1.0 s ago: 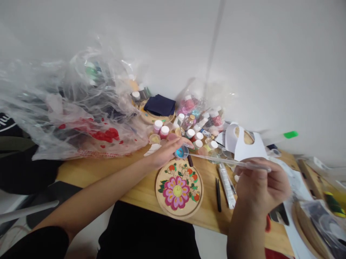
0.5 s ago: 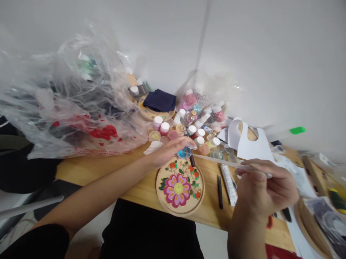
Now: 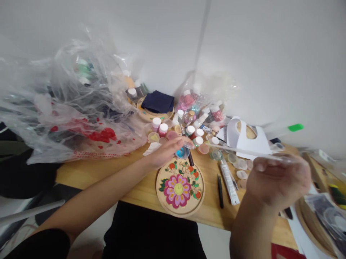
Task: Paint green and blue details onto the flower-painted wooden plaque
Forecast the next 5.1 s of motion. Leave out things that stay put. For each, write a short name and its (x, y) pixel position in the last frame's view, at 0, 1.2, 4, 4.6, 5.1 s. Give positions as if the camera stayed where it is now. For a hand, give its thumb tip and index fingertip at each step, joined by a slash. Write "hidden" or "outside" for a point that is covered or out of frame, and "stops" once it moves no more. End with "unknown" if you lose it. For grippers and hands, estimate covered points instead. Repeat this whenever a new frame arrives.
small clear cup of blue paint: (182, 152) (178, 147) hidden hidden (281, 116)
clear plastic pipette: (243, 152) (224, 146) hidden hidden hidden
palette knife with dark wooden handle: (190, 158) (200, 161) hidden hidden hidden
left hand: (184, 140)/(193, 148) (182, 118)/(190, 141) unknown
right hand: (290, 157)/(278, 165) (232, 156)/(229, 151) unknown

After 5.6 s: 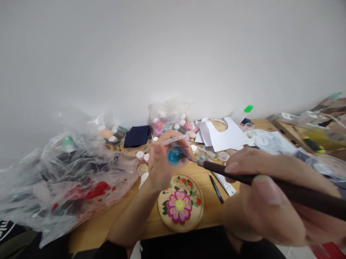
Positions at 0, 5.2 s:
palette knife with dark wooden handle: (257, 181) (236, 181)
left hand: (155, 138)/(186, 150) (154, 155)/(187, 154)
right hand: (245, 166)/(215, 174) (232, 172)/(209, 178)

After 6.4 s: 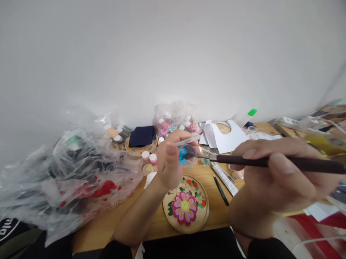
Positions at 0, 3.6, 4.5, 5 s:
small clear cup of blue paint: (187, 153) (195, 203) (195, 204) (189, 200)
palette knife with dark wooden handle: (257, 161) (226, 204) (228, 206) (229, 209)
left hand: (169, 141)/(197, 148) (183, 215)/(199, 195) (187, 217)/(200, 196) unknown
right hand: (267, 152)/(249, 161) (230, 199)/(228, 202) (230, 200)/(229, 203) (232, 203)/(229, 206)

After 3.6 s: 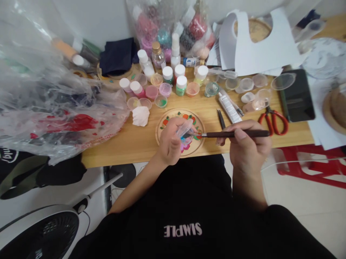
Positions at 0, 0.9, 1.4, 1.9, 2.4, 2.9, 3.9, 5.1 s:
small clear cup of blue paint: (186, 135) (186, 135) (179, 132) (172, 129) (165, 125) (154, 122) stops
palette knife with dark wooden handle: (227, 135) (229, 136) (229, 139) (227, 135) (246, 134) (238, 137) (227, 126) (225, 126)
right hand: (235, 129)/(231, 132) (235, 130)/(231, 134) (237, 132)/(231, 136) (235, 129)/(229, 133) (254, 131)/(253, 133) (241, 132)/(240, 135) (223, 122)/(223, 130) (221, 123)/(222, 127)

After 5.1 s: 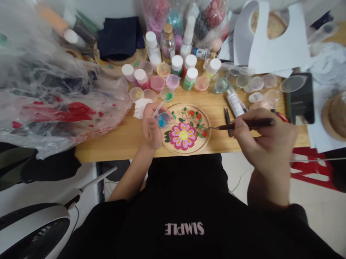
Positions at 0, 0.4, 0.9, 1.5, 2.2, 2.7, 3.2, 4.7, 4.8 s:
palette knife with dark wooden handle: (238, 125) (240, 127) (238, 126) (238, 127) (244, 131) (246, 131) (249, 132) (245, 135) (245, 135)
right hand: (234, 122)/(234, 127) (236, 125)/(234, 127) (234, 124)/(233, 126) (235, 125)/(234, 128) (240, 131)/(237, 129) (242, 131)/(240, 128) (243, 131)/(241, 127) (240, 135)/(238, 131) (240, 135)/(238, 131)

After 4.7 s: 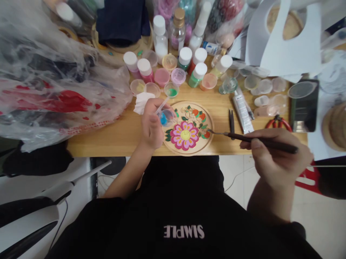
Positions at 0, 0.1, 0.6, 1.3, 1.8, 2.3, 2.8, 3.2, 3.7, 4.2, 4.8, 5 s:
small clear cup of blue paint: (165, 117) (165, 117) (165, 117) (166, 116) (166, 117) (166, 117) (188, 131) (197, 132) (186, 93) (177, 93) stops
palette knife with dark wooden handle: (251, 140) (251, 140) (251, 139) (252, 144) (251, 137) (269, 134) (276, 144) (282, 146) (239, 89) (221, 85) (217, 88) (217, 88)
left hand: (149, 119)/(168, 111) (150, 118)/(169, 111) (150, 115)/(169, 112) (149, 114)/(167, 110) (149, 115)/(168, 110) (150, 115)/(168, 110) (169, 129)/(187, 121) (181, 136)/(198, 123) (171, 81)/(186, 90) (160, 86)/(179, 90) (160, 95)/(176, 94) (162, 92)/(179, 94)
right hand: (246, 139)/(244, 136) (245, 139)/(244, 135) (245, 137)/(243, 134) (248, 141)/(249, 138) (244, 135)/(242, 135) (272, 132)/(272, 133) (286, 139)/(283, 143) (284, 139)/(272, 148) (239, 80)/(229, 87) (224, 79)/(219, 83) (220, 80)/(216, 85) (220, 79)/(217, 85)

